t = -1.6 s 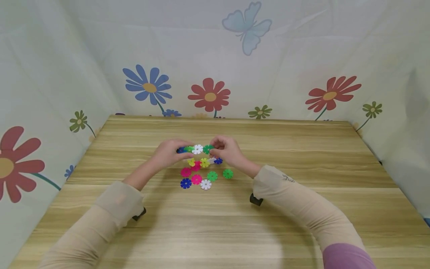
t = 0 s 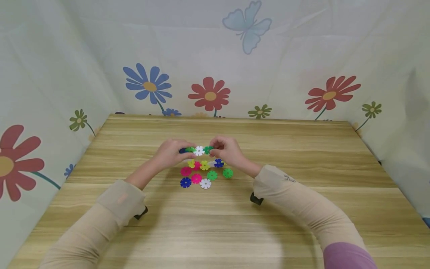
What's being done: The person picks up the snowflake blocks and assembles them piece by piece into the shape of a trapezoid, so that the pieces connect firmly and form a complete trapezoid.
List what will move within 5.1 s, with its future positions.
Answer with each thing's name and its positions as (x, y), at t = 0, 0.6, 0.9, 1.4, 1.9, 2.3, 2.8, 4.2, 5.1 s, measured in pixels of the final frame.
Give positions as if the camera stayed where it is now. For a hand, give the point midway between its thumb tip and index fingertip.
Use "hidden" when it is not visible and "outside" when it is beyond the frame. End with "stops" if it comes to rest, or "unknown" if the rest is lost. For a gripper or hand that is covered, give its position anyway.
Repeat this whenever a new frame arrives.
multicolored snowflake block assembly: (198, 158) (198, 156) (199, 156) (198, 158) (198, 160) (198, 159) (198, 161) (201, 156) (187, 152)
dark green snowflake block: (208, 150) (209, 148) (209, 148) (208, 149) (208, 151) (208, 151) (207, 152) (205, 144) (194, 140)
left hand: (193, 152) (194, 150) (194, 150) (196, 152) (197, 154) (196, 153) (196, 155) (199, 145) (187, 141)
right hand: (206, 150) (207, 149) (207, 148) (205, 149) (202, 153) (203, 151) (203, 154) (203, 145) (197, 160)

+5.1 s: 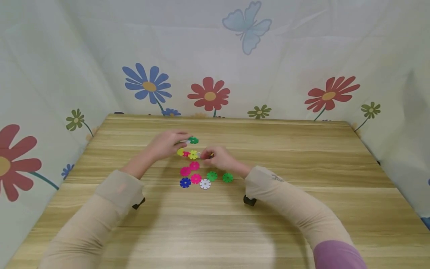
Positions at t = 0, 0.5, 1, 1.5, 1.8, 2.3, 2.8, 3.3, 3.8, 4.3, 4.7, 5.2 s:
multicolored snowflake block assembly: (187, 152) (183, 151) (186, 153) (189, 156) (192, 158) (194, 159) (196, 159) (199, 160) (202, 162) (204, 161) (203, 159) (199, 158)
dark green snowflake block: (193, 140) (187, 139) (191, 142) (195, 147) (198, 149) (200, 151) (202, 152) (204, 154) (207, 155) (206, 152) (204, 150) (201, 148)
pink snowflake block: (194, 166) (194, 166) (199, 171) (206, 174) (211, 170) (211, 154) (213, 154) (213, 154) (215, 156) (214, 152) (213, 150) (209, 149)
left hand: (187, 141) (181, 140) (185, 144) (188, 148) (191, 150) (193, 152) (195, 154) (198, 155) (200, 156) (203, 152) (204, 150) unknown
right hand: (197, 160) (191, 168) (195, 170) (200, 173) (206, 166) (209, 152) (208, 151) (209, 151) (210, 153) (210, 147) (211, 146) (220, 161)

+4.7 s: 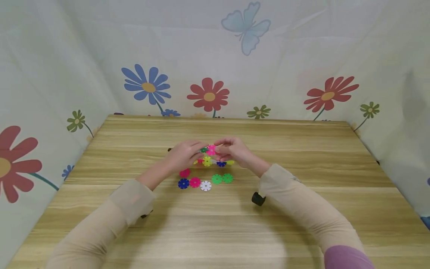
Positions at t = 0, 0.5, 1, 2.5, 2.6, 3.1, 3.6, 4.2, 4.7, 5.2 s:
light green snowflake block: (228, 178) (228, 178) (227, 177) (225, 155) (224, 153) (220, 152) (219, 153) (218, 153) (217, 154) (214, 150)
right hand: (211, 146) (219, 162) (223, 174) (221, 153) (220, 152) (217, 152) (217, 154) (216, 154) (215, 155) (211, 150)

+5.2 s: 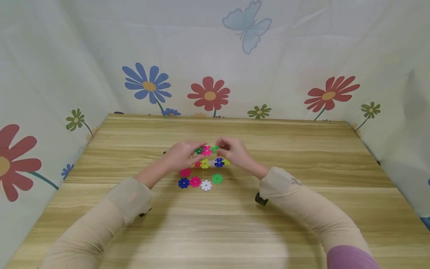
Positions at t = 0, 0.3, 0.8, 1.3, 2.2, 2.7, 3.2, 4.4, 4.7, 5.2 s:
multicolored snowflake block assembly: (202, 161) (200, 160) (197, 159) (189, 159) (188, 160) (188, 160) (189, 161) (200, 160) stops
dark green snowflake block: (200, 150) (197, 149) (191, 144) (183, 142) (181, 143) (182, 143) (185, 147) hidden hidden hidden
pink snowflake block: (207, 151) (205, 148) (199, 142) (190, 140) (189, 141) (189, 142) (193, 146) (203, 154) (205, 154) (204, 150)
light green snowflake block: (214, 149) (212, 146) (206, 139) (195, 136) (194, 136) (195, 137) (198, 143) (211, 150) stops
light green snowflake block: (217, 179) (217, 179) (217, 179) (217, 179) (217, 178) (220, 178) (223, 164) (220, 150) (221, 151) (219, 153)
left hand: (203, 151) (205, 148) (200, 142) (190, 139) (189, 142) (190, 141) (192, 145) (204, 152) stops
right hand: (211, 149) (209, 146) (211, 143) (217, 157) (211, 177) (214, 177) (218, 164) (215, 146) stops

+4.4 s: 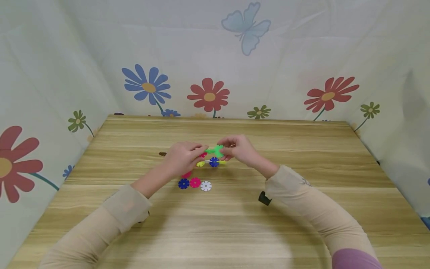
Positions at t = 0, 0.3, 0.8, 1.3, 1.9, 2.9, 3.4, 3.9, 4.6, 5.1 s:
multicolored snowflake block assembly: (200, 161) (200, 161) (201, 163) (194, 156) (185, 153) (186, 152) (186, 153) (186, 155) (187, 156) (189, 157)
pink snowflake block: (203, 155) (205, 155) (203, 151) (197, 147) (188, 143) (188, 143) (188, 145) (188, 147) (190, 149) (191, 149)
light green snowflake block: (210, 151) (212, 152) (212, 154) (204, 146) (194, 141) (195, 140) (195, 142) (195, 144) (197, 147) (198, 147)
light green snowflake block: (219, 151) (220, 152) (219, 154) (212, 146) (202, 140) (202, 140) (203, 141) (203, 144) (205, 147) (205, 148)
pink snowflake block: (187, 175) (187, 175) (187, 175) (187, 175) (187, 175) (185, 174) (200, 176) (213, 163) (216, 146) (215, 147)
left hand: (204, 153) (205, 153) (205, 154) (198, 147) (188, 143) (189, 143) (189, 143) (189, 145) (191, 148) (191, 148)
right hand: (214, 147) (215, 148) (215, 151) (213, 145) (190, 168) (182, 173) (196, 175) (211, 162) (213, 146) (213, 146)

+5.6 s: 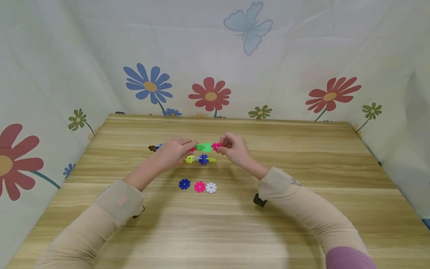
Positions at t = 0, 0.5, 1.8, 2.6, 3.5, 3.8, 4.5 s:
multicolored snowflake block assembly: (190, 158) (191, 159) (190, 158) (184, 156) (182, 166) (179, 167) (168, 170)
dark green snowflake block: hidden hidden hidden hidden (173, 157) (168, 158) (156, 163)
pink snowflake block: (193, 149) (194, 151) hidden hidden (174, 148) (168, 149) (155, 155)
light green snowflake block: (200, 147) (201, 149) (195, 140) hidden (174, 140) (168, 141) (154, 146)
light green snowflake block: (208, 148) (208, 149) (201, 139) (192, 130) hidden hidden hidden
pink snowflake block: (217, 147) (216, 148) (207, 134) (196, 123) (174, 123) (165, 124) (149, 131)
left hand: (193, 148) (195, 149) (203, 137) (193, 125) (176, 123) (167, 123) (151, 129)
right hand: (215, 147) (214, 148) (208, 133) (207, 179) (209, 186) (213, 184) (205, 180)

